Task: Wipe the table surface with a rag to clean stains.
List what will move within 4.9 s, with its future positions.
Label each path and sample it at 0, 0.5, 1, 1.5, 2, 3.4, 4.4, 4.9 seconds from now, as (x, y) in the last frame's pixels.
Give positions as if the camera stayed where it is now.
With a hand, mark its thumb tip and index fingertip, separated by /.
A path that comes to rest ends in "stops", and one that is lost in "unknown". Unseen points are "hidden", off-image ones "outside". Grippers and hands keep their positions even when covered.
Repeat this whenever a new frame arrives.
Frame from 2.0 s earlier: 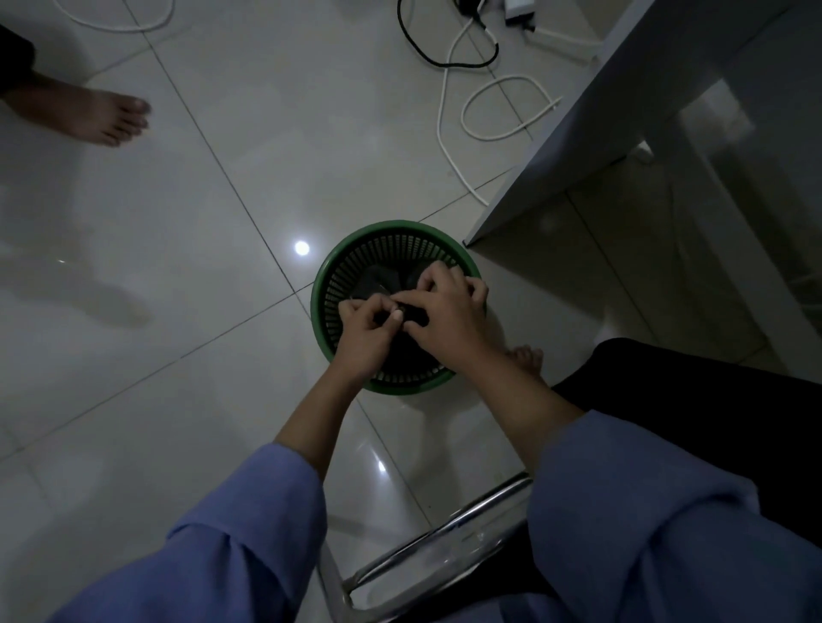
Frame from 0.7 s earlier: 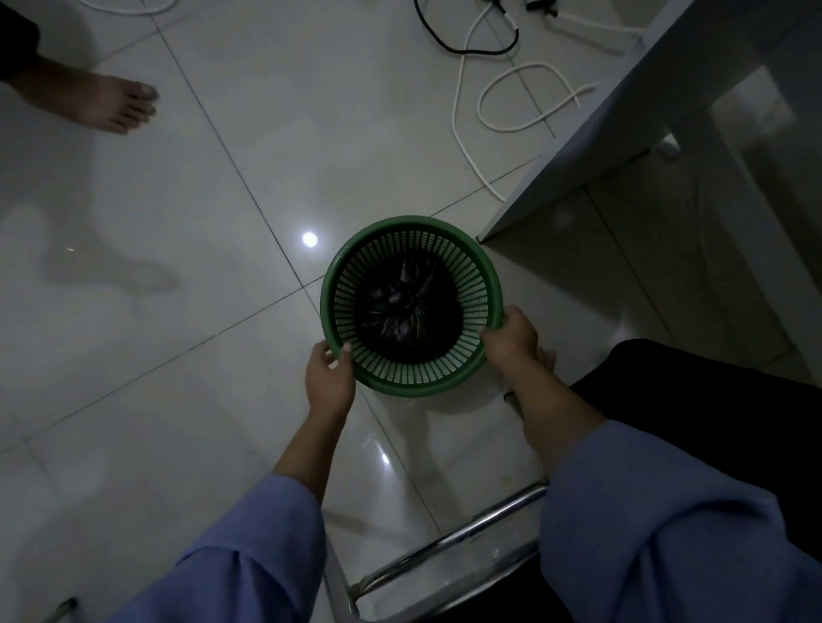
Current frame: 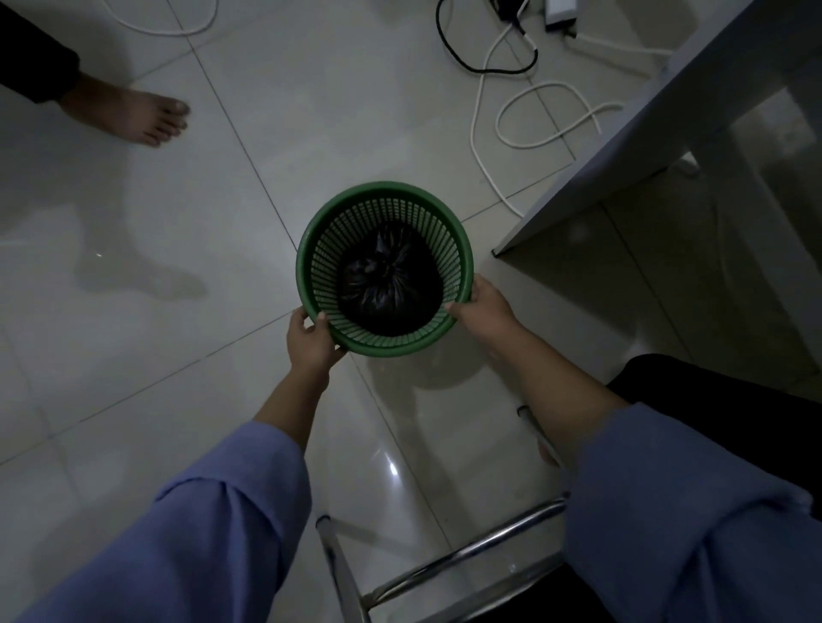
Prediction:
green plastic trash basket: (384, 268) (421, 265) stops
left hand: (324, 313)/(321, 305) (350, 285)/(344, 254) unknown
right hand: (442, 308)/(448, 283) (462, 251)/(453, 252) unknown

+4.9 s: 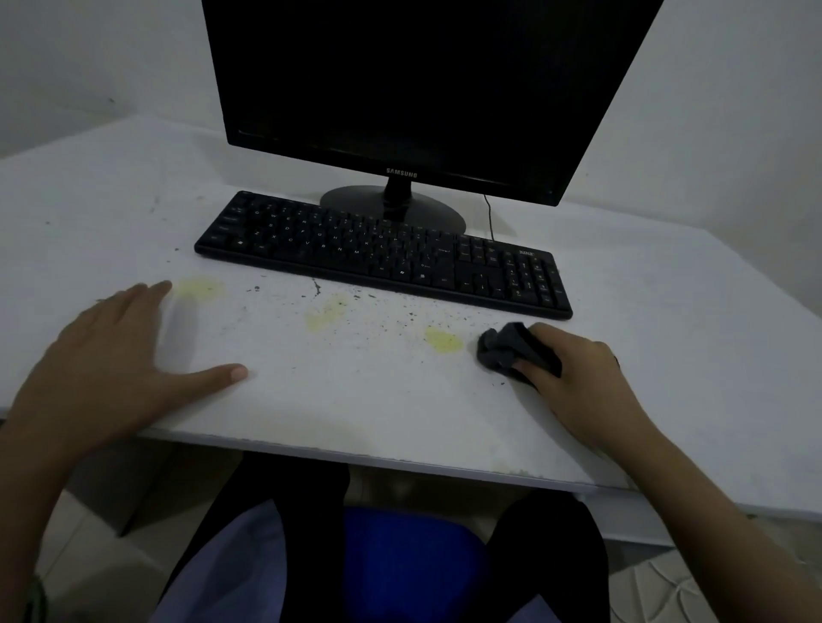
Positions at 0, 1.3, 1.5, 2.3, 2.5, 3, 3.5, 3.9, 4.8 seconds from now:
dark gray rag: (516, 352) (528, 354) (524, 388) (494, 331) (440, 318) (443, 327) (435, 336) (498, 343) (463, 335)
left hand: (234, 372)/(164, 280) (205, 342)/(141, 277) (202, 345)/(135, 280) (207, 351)/(130, 256) (208, 351)/(129, 255) (206, 351)/(135, 258) (203, 351)/(138, 272) (190, 343)/(112, 263) (191, 344)/(85, 274)
right hand: (514, 355)/(523, 368) (503, 358)/(509, 327) (505, 409)/(500, 365) (475, 306)/(482, 331) (426, 296)/(444, 325) (424, 323)/(426, 326) (419, 342)/(414, 310) (493, 300)/(488, 331) (455, 342)/(446, 304)

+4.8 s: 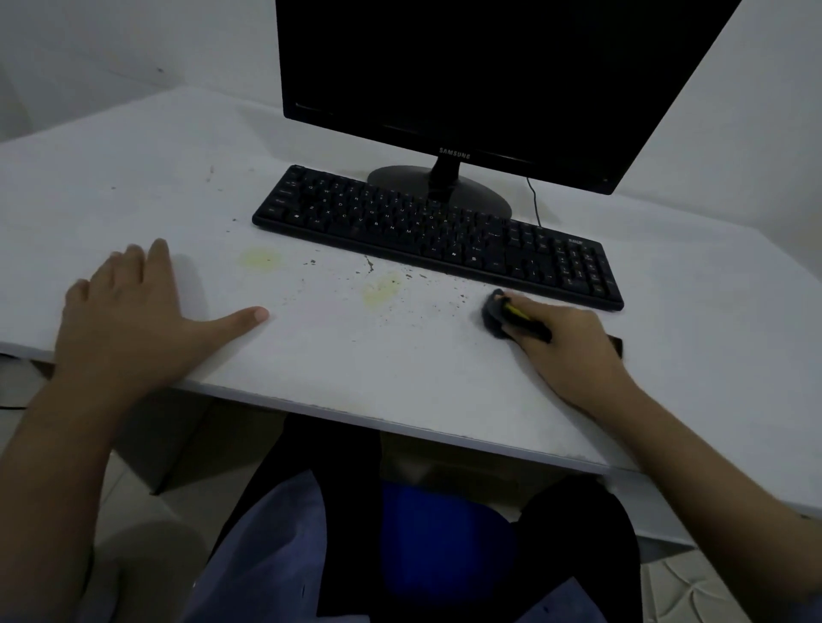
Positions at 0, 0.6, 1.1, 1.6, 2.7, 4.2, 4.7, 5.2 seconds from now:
dark gray rag: (516, 320) (586, 352) (452, 310) (521, 350) (415, 323) (385, 308) (361, 272) (368, 314)
left hand: (257, 311)/(155, 239) (259, 313)/(165, 233) (269, 305)/(186, 219) (539, 328)/(525, 307) (443, 315)/(438, 280) (410, 312)/(422, 285) (382, 289)/(390, 243) (359, 314)/(391, 293)
right hand: (510, 326)/(501, 287) (586, 364)/(566, 324) (444, 307)/(441, 267) (565, 334)/(555, 305) (564, 346)/(557, 320) stops

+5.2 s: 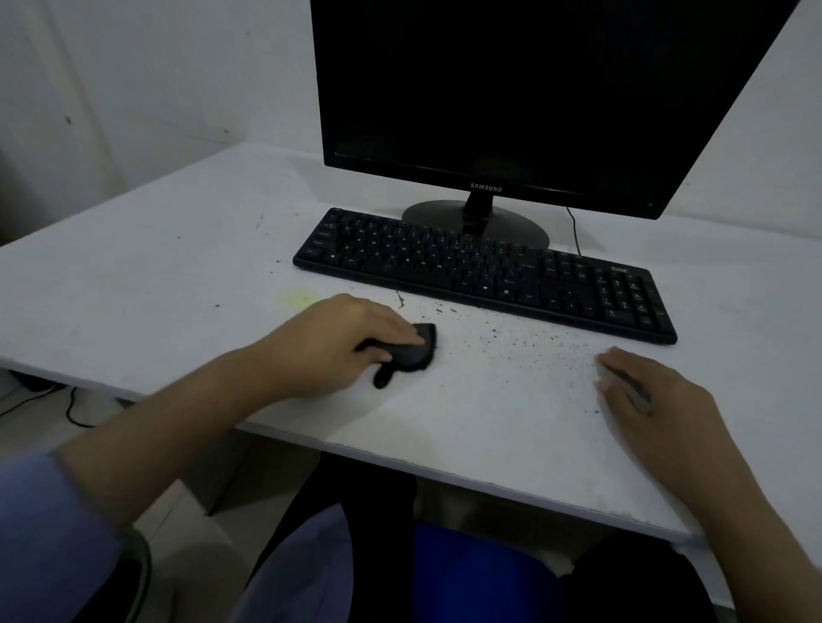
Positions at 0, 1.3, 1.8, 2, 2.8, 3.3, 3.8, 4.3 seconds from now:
dark gray rag: (396, 351) (243, 276) (283, 285) (297, 305) (326, 331) (318, 305) (257, 300) (307, 322)
left hand: (386, 351)/(419, 330) (249, 265)/(274, 244) (293, 271)/(308, 261) (302, 296)/(322, 276) (325, 332)/(350, 312) (319, 304)/(342, 285) (283, 286)/(303, 282) (329, 340)/(340, 284)
right hand: (605, 384)/(597, 354) (602, 392)/(596, 364) (604, 396)/(599, 366) (596, 394)/(599, 366) (598, 393)/(599, 369) (586, 380)/(601, 369) (584, 376)/(599, 361) (589, 386)/(598, 361)

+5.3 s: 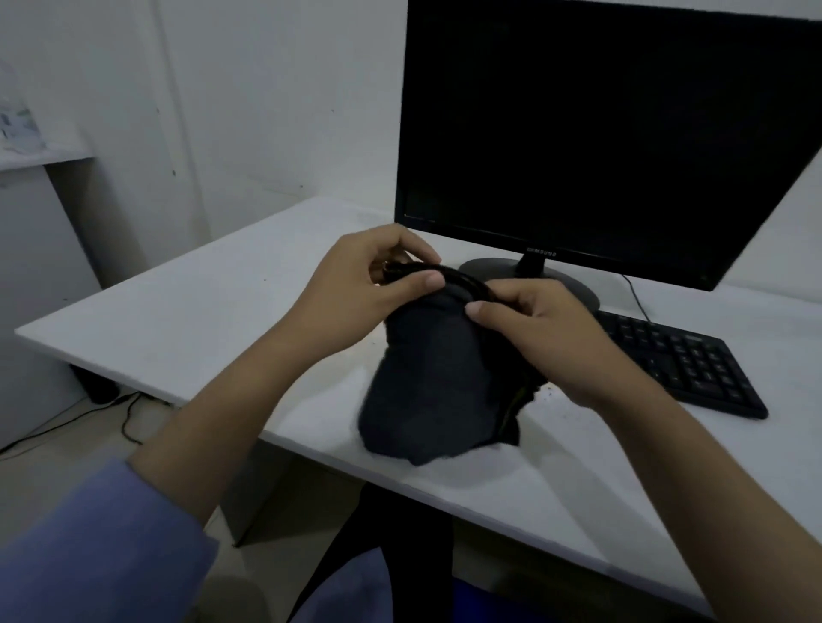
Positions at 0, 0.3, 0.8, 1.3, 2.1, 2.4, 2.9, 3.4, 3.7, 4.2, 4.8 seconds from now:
dark gray rag: (443, 370) (632, 368) (502, 464) (488, 420) (402, 361) (359, 360) (405, 412) (445, 400) (479, 397) (644, 464) (769, 541)
left hand: (443, 272)/(440, 261) (447, 326)/(453, 316) (345, 350)/(343, 338) (331, 350)/(313, 318) (250, 335)/(256, 324) (244, 337)/(257, 318) (253, 339)/(257, 322) (351, 344)/(353, 323) (339, 345)/(351, 323) (374, 357)/(381, 332) (517, 419)/(520, 388)
right hand: (464, 300)/(453, 320) (644, 287)/(625, 301) (485, 428)/(476, 386) (427, 408)/(447, 354) (330, 348)/(360, 311) (301, 347)/(300, 320) (351, 425)/(334, 381) (386, 384)/(391, 344) (427, 371)/(460, 343) (584, 422)/(601, 389) (732, 508)/(717, 461)

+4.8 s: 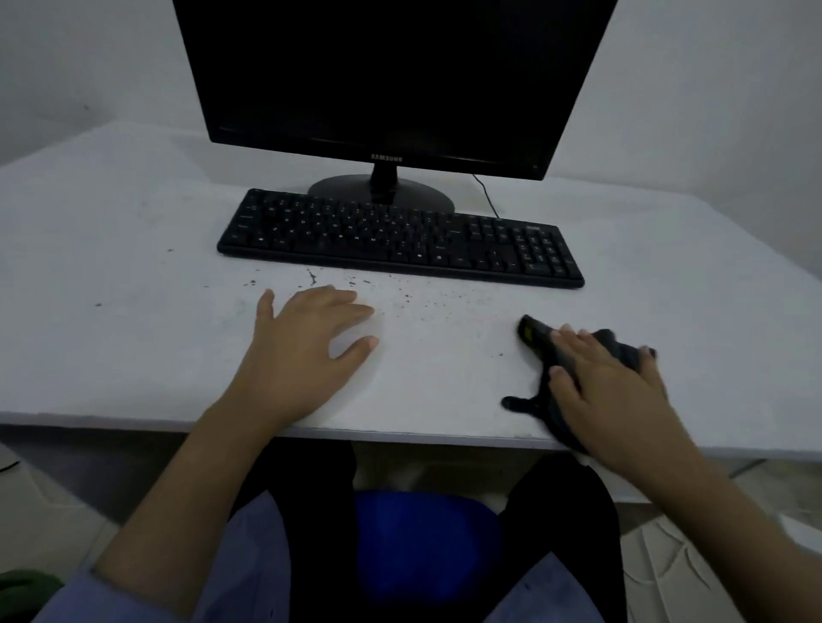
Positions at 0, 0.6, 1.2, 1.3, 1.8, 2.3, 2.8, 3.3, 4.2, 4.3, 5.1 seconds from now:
dark gray rag: (581, 379) (526, 359) (606, 346) (585, 344) (476, 339) (483, 342) (396, 321) (279, 321) (141, 300) (101, 300) (199, 306)
left hand: (372, 332)/(374, 301) (356, 331)/(375, 309) (346, 329)/(373, 306) (345, 328)/(371, 305) (361, 319)/(377, 295) (559, 371)/(533, 307) (455, 314)/(437, 275) (350, 293)/(338, 295) (210, 272)/(179, 246) (180, 271)/(158, 245) (270, 284)/(254, 251)
right hand: (553, 360)/(546, 327) (468, 332)/(465, 293) (550, 309)/(553, 296) (528, 309)/(534, 289) (443, 299)/(452, 269) (586, 344)/(584, 311) (587, 349)/(589, 329) (576, 350)/(569, 322) (541, 352)/(531, 323) stops

